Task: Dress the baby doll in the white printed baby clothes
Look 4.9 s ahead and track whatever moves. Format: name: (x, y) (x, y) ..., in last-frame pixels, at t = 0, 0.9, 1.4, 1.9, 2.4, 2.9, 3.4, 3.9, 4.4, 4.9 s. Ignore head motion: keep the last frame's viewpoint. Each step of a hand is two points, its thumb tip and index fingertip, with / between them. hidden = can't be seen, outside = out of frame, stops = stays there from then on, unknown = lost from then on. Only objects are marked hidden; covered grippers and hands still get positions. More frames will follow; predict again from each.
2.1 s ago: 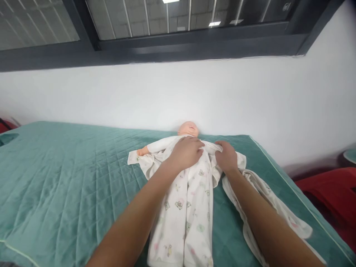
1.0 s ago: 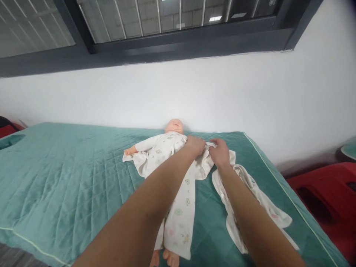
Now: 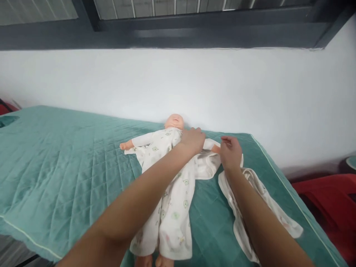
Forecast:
baby doll with white cloth body: (169, 147) (173, 152) (176, 152) stops
white printed baby pants: (170, 197) (170, 197) (170, 197) (170, 195) (170, 204) (171, 208) (175, 201) (174, 201) stops
left hand: (199, 144)/(200, 139) (159, 132)/(162, 135) (177, 140)/(174, 133) (181, 139)/(181, 142) (168, 148)/(160, 161) (152, 167)/(153, 173) (165, 170)/(166, 157) (160, 168)/(163, 166) (149, 183)/(153, 182) (154, 173)/(151, 179)
right hand: (224, 143)/(222, 139) (188, 140)/(190, 139) (187, 142)/(188, 139) (188, 140)/(183, 140) (182, 147)/(191, 163) (197, 167)/(203, 184) (190, 168)/(193, 174) (183, 172)/(192, 174) (187, 175)/(195, 181) (183, 175)/(195, 181)

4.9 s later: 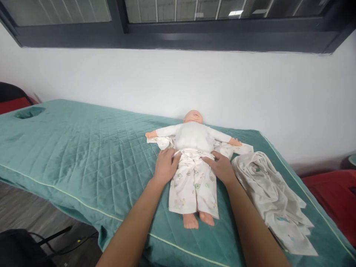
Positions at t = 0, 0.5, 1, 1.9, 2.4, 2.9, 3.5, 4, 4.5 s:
white printed baby pants: (193, 183) (194, 183) (192, 176) stops
left hand: (179, 154)/(176, 160) (180, 154)/(179, 157) (178, 147)/(178, 146) (178, 149)/(177, 149) (173, 142)/(175, 139) (173, 134)/(170, 134) (176, 137)/(179, 132) (178, 132)/(180, 129) (189, 138)/(186, 137)
right hand: (203, 157)/(212, 163) (204, 156)/(212, 162) (203, 154)/(204, 152) (202, 154)/(211, 161) (203, 153)/(213, 162) (203, 153)/(213, 162) (203, 153)/(212, 162) (203, 152)/(210, 162) (202, 152)/(207, 162)

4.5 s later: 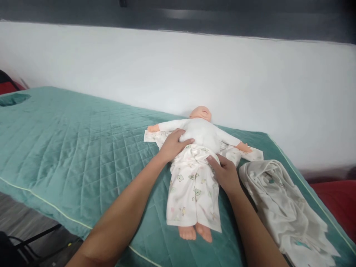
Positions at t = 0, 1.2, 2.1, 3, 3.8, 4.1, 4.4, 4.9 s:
white printed baby pants: (194, 185) (194, 185) (194, 185) (192, 195) (194, 204) (192, 209) (191, 223) (190, 247)
left hand: (194, 140)/(190, 138) (191, 134)/(188, 134) (187, 132)/(191, 127) (191, 161)/(182, 166) (185, 188)/(183, 173) (182, 196)/(182, 193) (186, 255)/(184, 211) (175, 258)/(184, 221)
right hand: (209, 157)/(213, 168) (207, 156)/(216, 167) (209, 157)/(214, 167) (208, 180)/(218, 190) (212, 205)/(209, 200) (193, 260)/(201, 208) (196, 250)/(201, 213) (198, 266)/(202, 244)

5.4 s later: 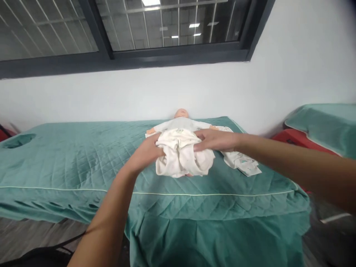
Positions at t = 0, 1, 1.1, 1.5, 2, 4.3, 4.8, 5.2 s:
baby doll with white cloth body: (181, 125) (181, 125) (181, 125) (181, 125) (181, 125) (119, 131) (123, 132) (123, 132)
white printed baby pants: (183, 154) (186, 143) (187, 143) (190, 137) (168, 137) (154, 161) (154, 161) (163, 160)
white printed baby shirt: (204, 136) (204, 136) (204, 136) (204, 136) (204, 136) (204, 136) (187, 141) (178, 146)
left hand: (173, 153)/(175, 143) (178, 124)/(177, 122) (180, 126)/(179, 124) (175, 110)/(159, 117) (165, 85)/(165, 89) (109, 135)/(119, 144) (114, 140)/(113, 139) unknown
right hand: (194, 151)/(186, 150) (196, 115)/(196, 115) (198, 113)/(199, 113) (209, 95)/(216, 102) (158, 108)/(167, 104) unknown

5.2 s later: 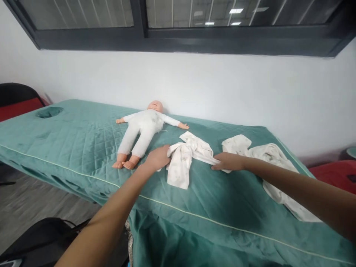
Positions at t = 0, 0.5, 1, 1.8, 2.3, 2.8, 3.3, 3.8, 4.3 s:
white printed baby pants: (189, 169) (224, 181) (241, 202) (240, 186) (207, 181) (222, 182) (209, 156) (214, 147) (211, 168)
white printed baby shirt: (200, 149) hidden hidden hidden (288, 225) (209, 168) hidden hidden hidden
right hand: (211, 167)/(218, 167) (219, 143)/(213, 142) (227, 147)/(222, 152) (217, 138)/(210, 137) (198, 136)/(186, 141) (206, 169)/(195, 159) (223, 164)/(213, 160) (244, 157)/(243, 156) (216, 145)/(211, 140)

